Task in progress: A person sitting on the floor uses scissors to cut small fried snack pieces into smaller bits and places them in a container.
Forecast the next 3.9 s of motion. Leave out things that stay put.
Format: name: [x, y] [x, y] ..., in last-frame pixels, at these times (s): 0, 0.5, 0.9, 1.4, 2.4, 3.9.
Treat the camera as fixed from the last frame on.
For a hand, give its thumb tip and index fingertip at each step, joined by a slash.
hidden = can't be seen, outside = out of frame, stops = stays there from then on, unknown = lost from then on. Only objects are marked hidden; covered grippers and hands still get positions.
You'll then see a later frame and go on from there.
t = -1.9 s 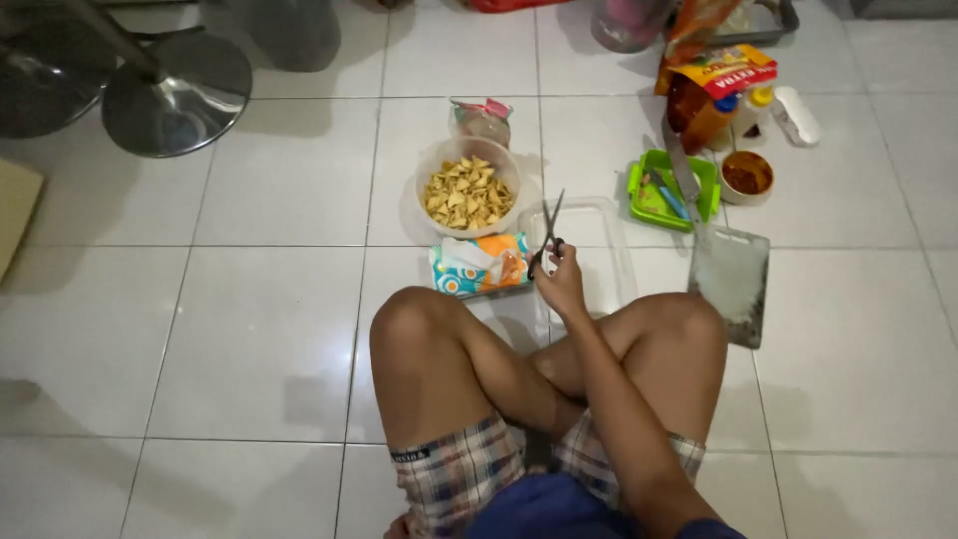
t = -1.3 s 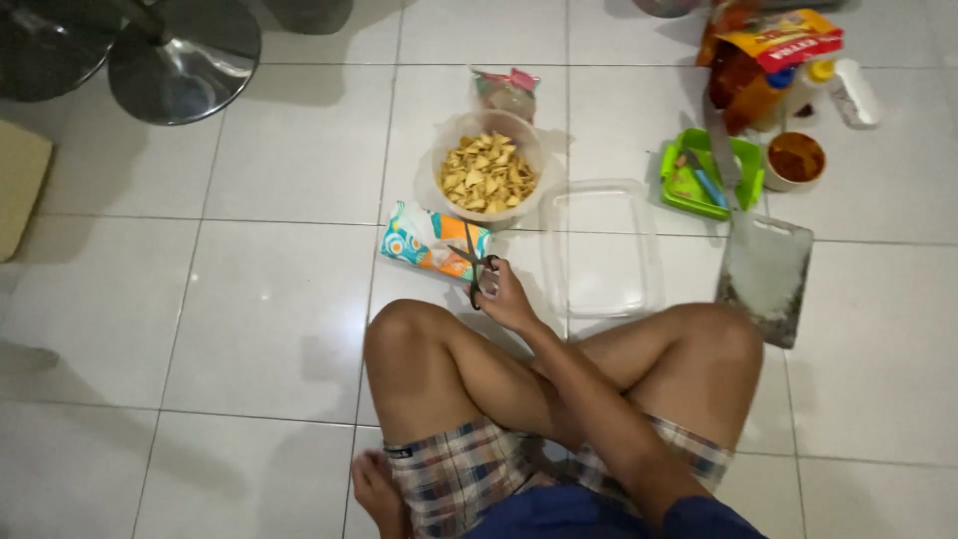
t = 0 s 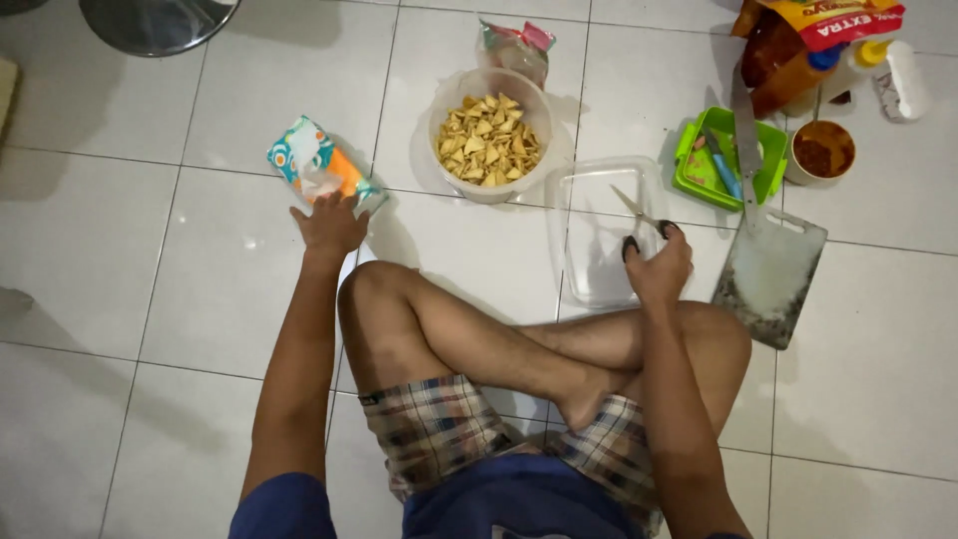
black-handled scissors: [642, 220] [615, 228] [582, 231] [582, 235] [567, 204] [568, 193]
teal and orange tissue pack: [322, 169] [318, 190] stops
round plastic bowl of fried snacks: [489, 136] [471, 144] [480, 197] [489, 206] stops
triangular fried snack piece: hidden hidden hidden [485, 215] [526, 217] [523, 214]
left hand: [367, 210]/[352, 198] [447, 186]/[419, 155] [449, 237]/[441, 189] [487, 238]/[490, 225] [522, 223]/[520, 211] [509, 206]/[513, 205]
right hand: [626, 244]/[665, 226] [600, 248]/[630, 228] [567, 256]/[592, 232] [567, 261]/[591, 239] [528, 224]/[546, 217] [533, 213]/[547, 212]

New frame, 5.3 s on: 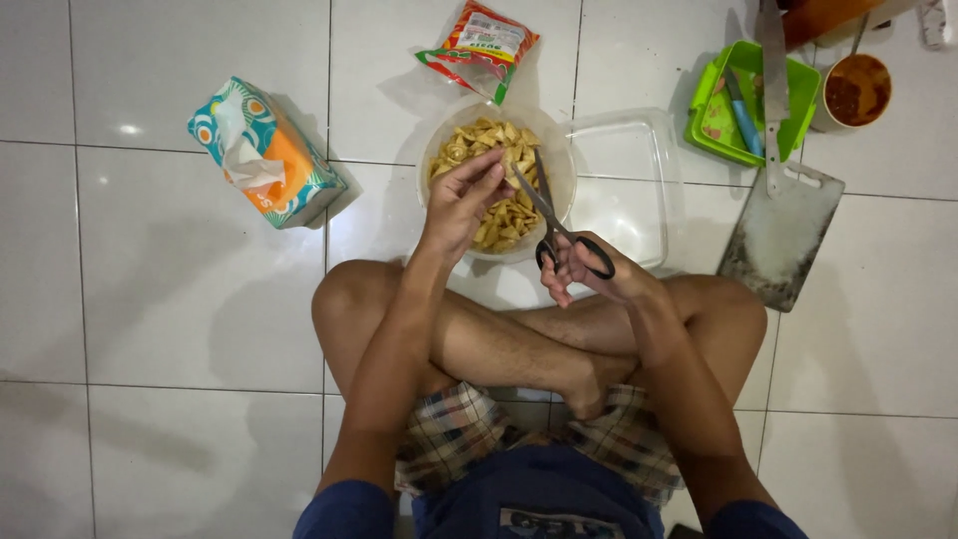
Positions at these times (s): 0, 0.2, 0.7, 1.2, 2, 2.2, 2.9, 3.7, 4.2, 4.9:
black-handled scissors: [552, 222] [548, 221] [533, 237] [545, 233] [561, 223] [563, 224] [563, 216] [562, 214] [561, 214] [556, 220]
left hand: [496, 173]/[500, 154] [496, 172]/[500, 152] [489, 165]/[493, 147] [484, 157]/[487, 144] [509, 184]/[508, 147] [506, 178]/[506, 157] [501, 162]/[502, 135] stops
right hand: [578, 241]/[553, 267] [572, 242]/[551, 267] [544, 258]/[539, 278] [572, 249]/[553, 283] [593, 238]/[566, 273] [597, 240]/[569, 276] [599, 244]/[576, 278] [597, 238]/[573, 267] [594, 236]/[572, 265] [574, 244]/[576, 271]

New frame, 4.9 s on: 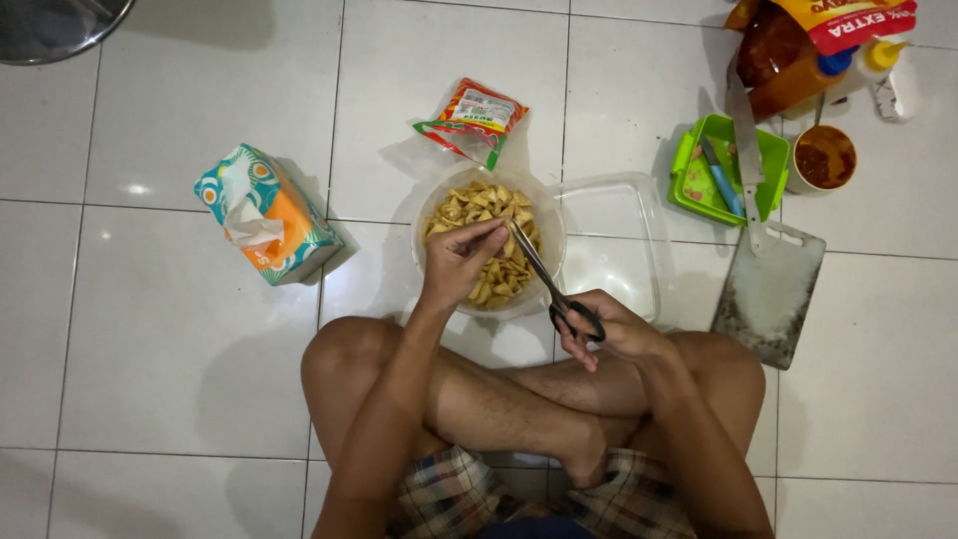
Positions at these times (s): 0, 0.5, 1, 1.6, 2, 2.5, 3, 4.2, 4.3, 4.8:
black-handled scissors: [551, 286] [579, 264] [583, 241] [601, 232] [659, 229] [625, 233] [567, 238] [541, 298] [542, 301] [550, 307]
triangular fried snack piece: [507, 240] [515, 245] [533, 261] [545, 258] [617, 246] [605, 260] stops
triangular fried snack piece: hidden hidden hidden hidden hidden hidden [523, 249] [503, 240] stops
left hand: [503, 236]/[501, 219] [506, 240]/[512, 224] [530, 259]/[531, 242] [533, 261]/[527, 238] [490, 236]/[481, 219] [489, 268]/[490, 253] [511, 251]/[515, 238] [492, 235]/[499, 224] [493, 237]/[497, 226] [492, 240]/[492, 227]
right hand: [569, 310]/[572, 336] [564, 300]/[559, 298] [538, 266]/[563, 260] [554, 261]/[572, 257] [622, 251]/[637, 251] [591, 250]/[609, 250] [533, 263]/[557, 248] [560, 331]/[537, 343] [561, 335]/[541, 348] [575, 336]/[558, 356]

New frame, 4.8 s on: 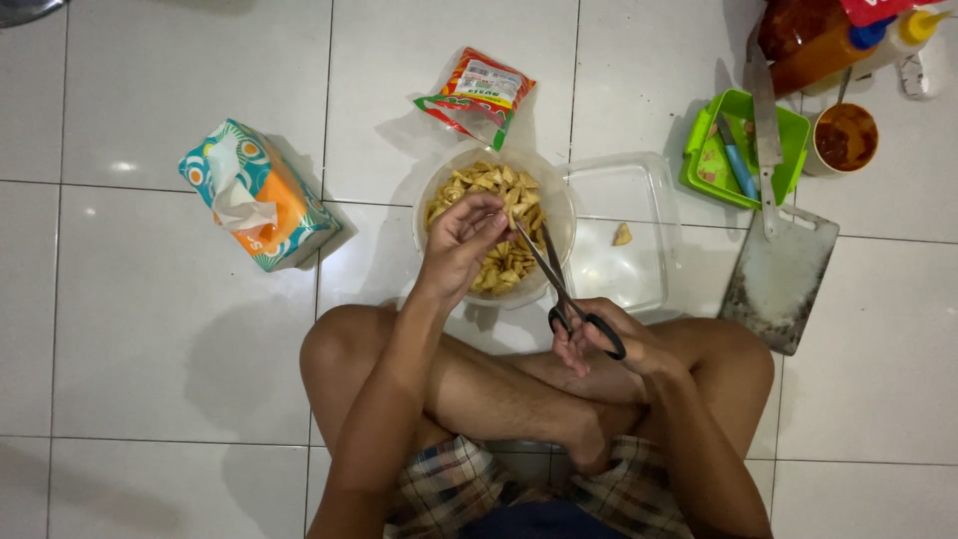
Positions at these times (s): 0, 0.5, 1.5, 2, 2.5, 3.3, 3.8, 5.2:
left hand: [502, 219]/[502, 204] [508, 224]/[503, 191] [502, 231]/[498, 203] [504, 231]/[500, 208] [512, 238]/[504, 210] [519, 242]/[512, 212] [502, 228]/[502, 213] [497, 231]/[499, 216]
right hand: [588, 322]/[568, 340] [581, 324]/[571, 339] [597, 330]/[583, 350] [596, 329]/[584, 349] [599, 323]/[589, 351] [603, 316]/[595, 350] [593, 328]/[590, 355] [574, 336]/[575, 367]

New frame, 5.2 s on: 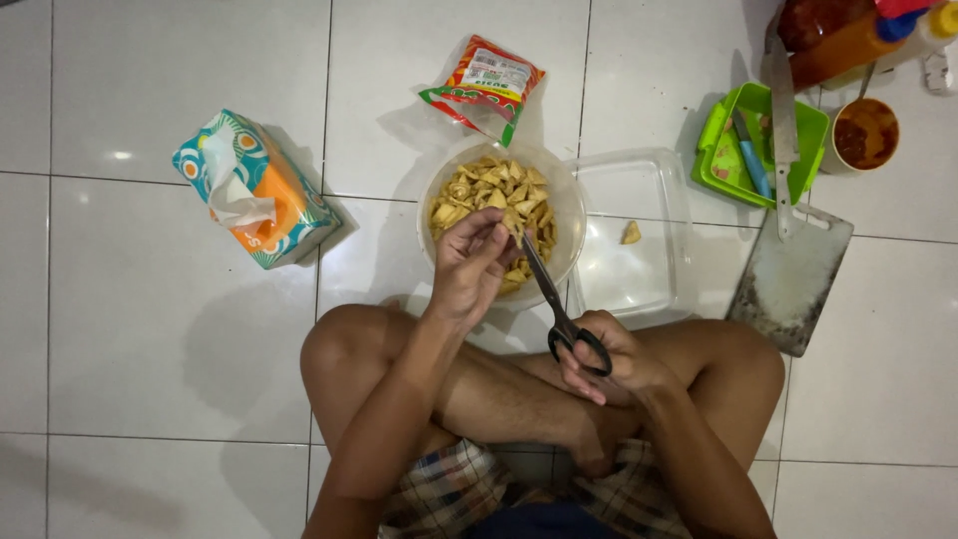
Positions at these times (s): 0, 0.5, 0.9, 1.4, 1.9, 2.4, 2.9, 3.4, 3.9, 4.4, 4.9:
black-handled scissors: [555, 307] [557, 302] [556, 300] [555, 299] [556, 300] [585, 305] [741, 277] [680, 272] [630, 271] [585, 279] [560, 326]
triangular fried snack piece: [513, 228] [518, 225] [516, 222] [522, 223] [521, 222] [524, 238] [622, 267] [623, 275] stops
triangular fried snack piece: hidden hidden hidden hidden hidden hidden hidden hidden hidden [491, 219] [511, 232]
left hand: [501, 230]/[503, 214] [504, 230]/[506, 210] [501, 229]/[508, 208] [511, 234]/[514, 217] [517, 235]/[519, 218] [517, 235]/[525, 216] [619, 277]/[625, 273] [475, 213]/[471, 196] [496, 208]/[492, 201] [499, 230]/[497, 221] [515, 253]/[508, 227]
right hand: [580, 340]/[580, 371] [587, 339]/[586, 367] [585, 339]/[580, 365] [571, 339]/[577, 365] [576, 337]/[580, 363] [596, 355]/[589, 357] [722, 300]/[693, 315] [669, 299]/[644, 308] [621, 302]/[601, 311] [581, 309]/[568, 317] [583, 362]/[577, 375]

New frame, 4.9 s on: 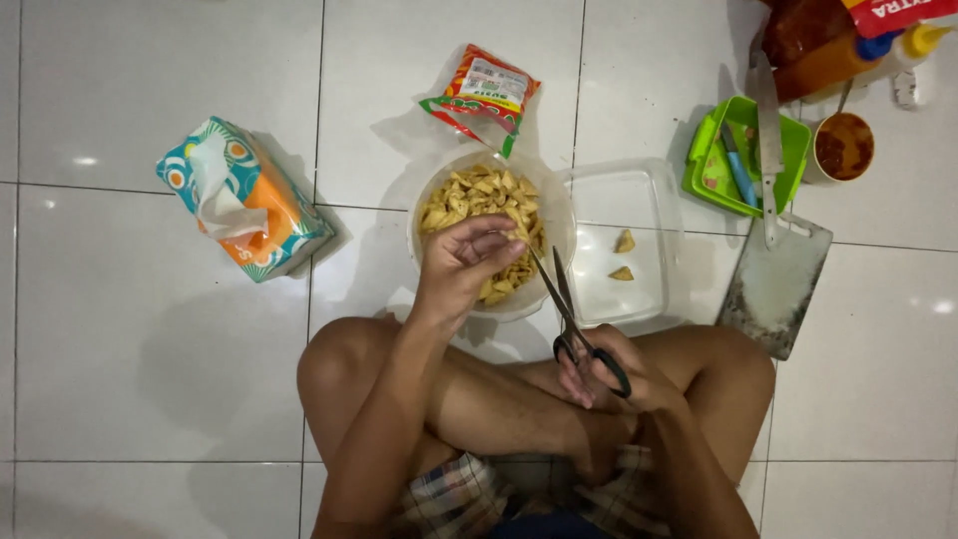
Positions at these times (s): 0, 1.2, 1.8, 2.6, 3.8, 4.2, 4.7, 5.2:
triangular fried snack piece: [519, 231] [518, 235] [510, 245] [522, 248] [528, 255] [524, 253] [529, 255] [532, 258]
left hand: [524, 251]/[516, 226] [514, 243]/[522, 228] [510, 265]/[504, 233] [517, 277]/[515, 241] [529, 282]/[518, 245] [526, 282]/[514, 243] [530, 286]/[520, 247] [526, 269]/[523, 247]
right hand: [596, 359]/[586, 372] [623, 368]/[598, 386] [613, 376]/[597, 393] [633, 371]/[613, 391] [622, 379]/[611, 397] [618, 382]/[607, 405] [606, 387]/[603, 407] [610, 381]/[607, 402]

